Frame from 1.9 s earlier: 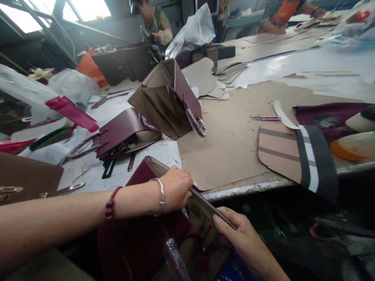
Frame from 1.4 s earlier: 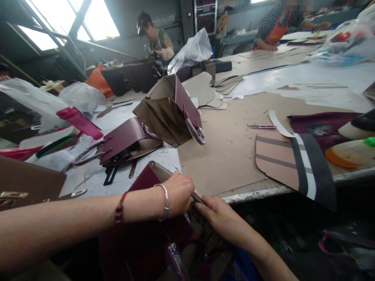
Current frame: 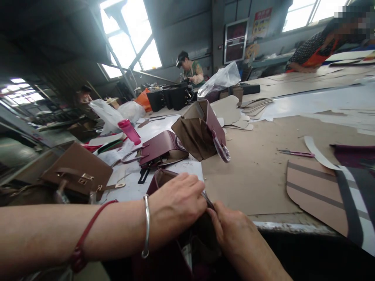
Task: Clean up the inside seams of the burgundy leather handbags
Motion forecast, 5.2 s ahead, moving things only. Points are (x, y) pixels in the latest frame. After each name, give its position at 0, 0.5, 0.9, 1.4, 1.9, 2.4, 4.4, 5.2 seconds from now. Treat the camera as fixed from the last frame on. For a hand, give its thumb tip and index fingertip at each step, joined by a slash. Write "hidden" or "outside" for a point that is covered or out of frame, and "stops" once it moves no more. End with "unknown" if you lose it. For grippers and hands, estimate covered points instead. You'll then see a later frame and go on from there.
burgundy leather handbag with brown lining: (182, 254) (180, 272) (189, 258) (188, 239) (190, 236) (191, 236) (201, 233) (199, 222)
left hand: (198, 208)/(194, 208) (182, 237)/(151, 237) (193, 214)/(186, 212) unknown
right hand: (210, 212)/(210, 220) (222, 233)/(221, 241) (232, 229)/(229, 237) (231, 224)/(228, 233) (230, 223)/(228, 233) (229, 219)/(231, 232) (270, 255)/(260, 253) (259, 239)/(258, 231)

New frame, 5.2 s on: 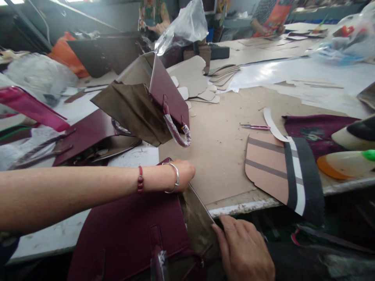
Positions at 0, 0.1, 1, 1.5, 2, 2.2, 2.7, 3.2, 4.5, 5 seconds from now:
burgundy leather handbag with brown lining: (146, 233) (145, 232) (143, 224) (133, 226) (127, 240) (127, 247) (118, 243) (117, 243) (153, 202) (177, 231)
left hand: (184, 183)/(183, 183) (183, 183)/(182, 182) (175, 179)/(173, 181) (158, 178)/(155, 183) unknown
right hand: (216, 229)/(216, 219) (212, 230)/(207, 212) (200, 214)/(193, 196) (179, 199)/(175, 202) (173, 200)/(173, 208) (174, 200)/(173, 209) (170, 205)/(171, 214) (168, 207)/(169, 216) (163, 208)/(167, 221) unknown

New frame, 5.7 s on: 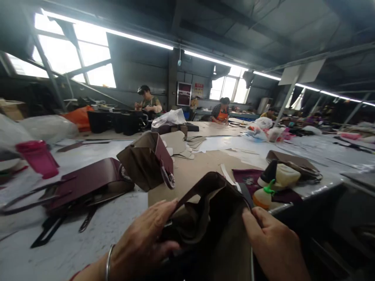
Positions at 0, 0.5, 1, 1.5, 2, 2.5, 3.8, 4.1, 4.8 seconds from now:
burgundy leather handbag with brown lining: (208, 230) (193, 214) (172, 212) (173, 202) (187, 199) (190, 204) (196, 208) (194, 206) (193, 209)
left hand: (174, 238)/(175, 202) (173, 207)/(184, 203) (169, 193)/(179, 189) (173, 185)/(179, 190) (181, 177)/(183, 180) (182, 179)/(182, 182) (202, 182)/(195, 189) (200, 180)/(190, 185) (196, 181)/(197, 184)
right hand: (245, 209)/(246, 227) (214, 210)/(212, 185) (185, 185)/(187, 194) (186, 179)/(186, 188) (200, 178)/(200, 182) (201, 173)/(204, 177) (202, 175)/(202, 175) (206, 177)/(206, 174) (212, 172)/(214, 174)

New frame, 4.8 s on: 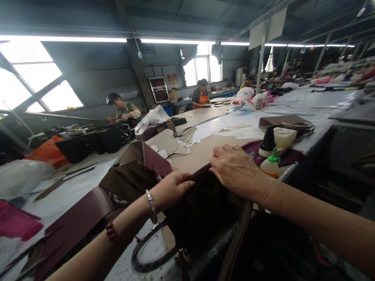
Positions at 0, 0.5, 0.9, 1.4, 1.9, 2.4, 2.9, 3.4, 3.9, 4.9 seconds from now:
burgundy leather handbag with brown lining: (205, 219) (208, 224) (208, 222) (213, 215) (212, 214) (218, 214) (221, 213) (224, 211) (225, 212) (217, 211)
left hand: (197, 185)/(200, 185) (202, 189)/(204, 189) (205, 190)/(206, 187) (214, 178)/(214, 184) (214, 176)/(214, 186) (211, 181)/(212, 191) (213, 184)/(215, 195) (216, 186)/(218, 197) (217, 186)/(216, 198) (211, 186)/(208, 198)
right hand: (212, 167)/(215, 167) (214, 167)/(216, 167) (214, 167)/(216, 169) (214, 170)/(214, 172) (214, 169)/(215, 171) (227, 175)/(225, 177) (224, 173)/(224, 173) (225, 173)/(220, 167) (221, 174)/(215, 175) (217, 176)/(215, 180)

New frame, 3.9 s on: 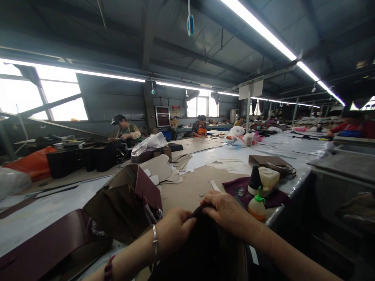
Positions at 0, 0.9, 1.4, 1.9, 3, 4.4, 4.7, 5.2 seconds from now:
burgundy leather handbag with brown lining: (205, 251) (198, 249) (197, 260) (196, 273) (222, 269) (203, 251) (200, 254) (201, 257)

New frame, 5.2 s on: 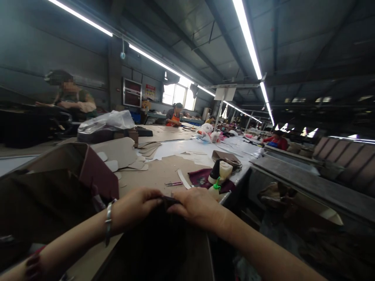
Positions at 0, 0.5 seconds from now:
left hand: (165, 202)/(167, 208) (166, 197)/(172, 201)
right hand: (170, 210)/(177, 207) (190, 208)/(191, 212)

